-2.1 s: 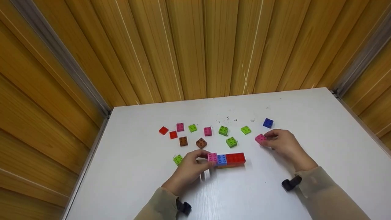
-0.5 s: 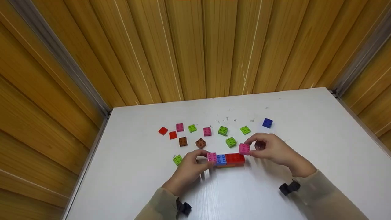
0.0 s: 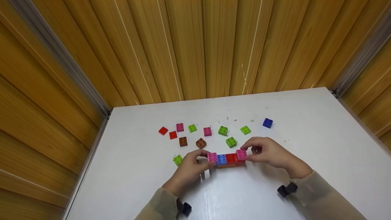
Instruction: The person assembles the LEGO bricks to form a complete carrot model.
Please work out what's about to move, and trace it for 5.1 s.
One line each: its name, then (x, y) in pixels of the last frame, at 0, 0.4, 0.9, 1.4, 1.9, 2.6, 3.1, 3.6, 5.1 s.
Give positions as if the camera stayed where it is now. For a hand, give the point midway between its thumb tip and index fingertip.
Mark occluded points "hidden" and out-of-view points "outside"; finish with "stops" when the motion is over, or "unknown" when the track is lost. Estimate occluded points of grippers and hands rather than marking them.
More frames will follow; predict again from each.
brown square brick: (200, 143) (200, 143) (200, 143) (200, 143) (200, 143) (200, 143) (200, 143) (200, 142) (209, 140)
left hand: (217, 161) (217, 161) (217, 161) (218, 160) (217, 160) (218, 161) (217, 155) (207, 141) (215, 141)

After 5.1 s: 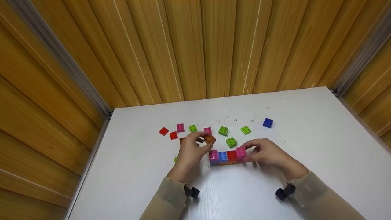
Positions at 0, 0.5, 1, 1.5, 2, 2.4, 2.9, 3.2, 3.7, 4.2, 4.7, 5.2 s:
brown square brick: (210, 140) (221, 147) (223, 151) (223, 152) stops
left hand: (215, 142) (225, 149) (227, 153) (227, 155) stops
right hand: (245, 156) (246, 157) (245, 157) (246, 157) (245, 157) (245, 157) (245, 157) (245, 157) (249, 154) (241, 131) (236, 138) (236, 143)

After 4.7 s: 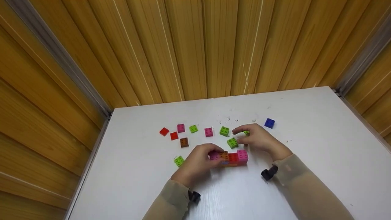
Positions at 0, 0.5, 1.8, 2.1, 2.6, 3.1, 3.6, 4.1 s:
lime green square brick: (233, 143) (233, 142) (233, 150) (233, 154) stops
right hand: (238, 139) (238, 144) (240, 152) (240, 155) (239, 156) stops

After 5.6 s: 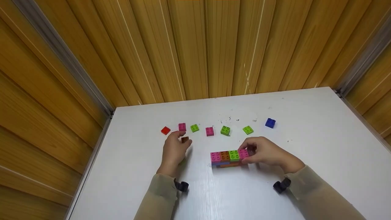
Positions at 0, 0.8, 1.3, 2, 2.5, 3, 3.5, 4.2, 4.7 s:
brown square brick: (185, 140) (186, 140) (201, 135) (221, 147) stops
left hand: (192, 139) (190, 142) (206, 138) (227, 149) stops

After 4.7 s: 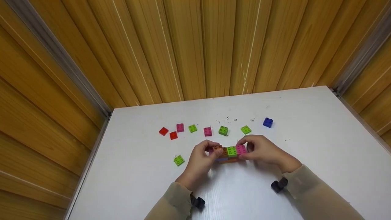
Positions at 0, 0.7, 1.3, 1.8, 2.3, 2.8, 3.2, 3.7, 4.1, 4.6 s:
dark blue square brick: (268, 122) (268, 122) (268, 122) (267, 122) (267, 122) (265, 121) (257, 121) (245, 130) (239, 144) (237, 148)
right hand: (242, 155) (242, 155) (266, 118) (272, 122) (272, 124) (270, 123) (261, 122) (250, 133) (244, 146) (241, 150)

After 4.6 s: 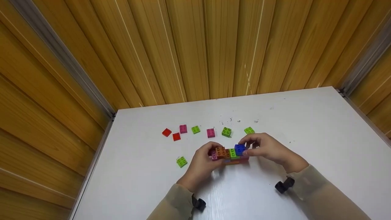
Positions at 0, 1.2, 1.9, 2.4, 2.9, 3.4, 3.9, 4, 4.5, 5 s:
left hand: (228, 156) (227, 156) (227, 156) (227, 156) (228, 153) (228, 153) (229, 152) (228, 151) (212, 134) (213, 133)

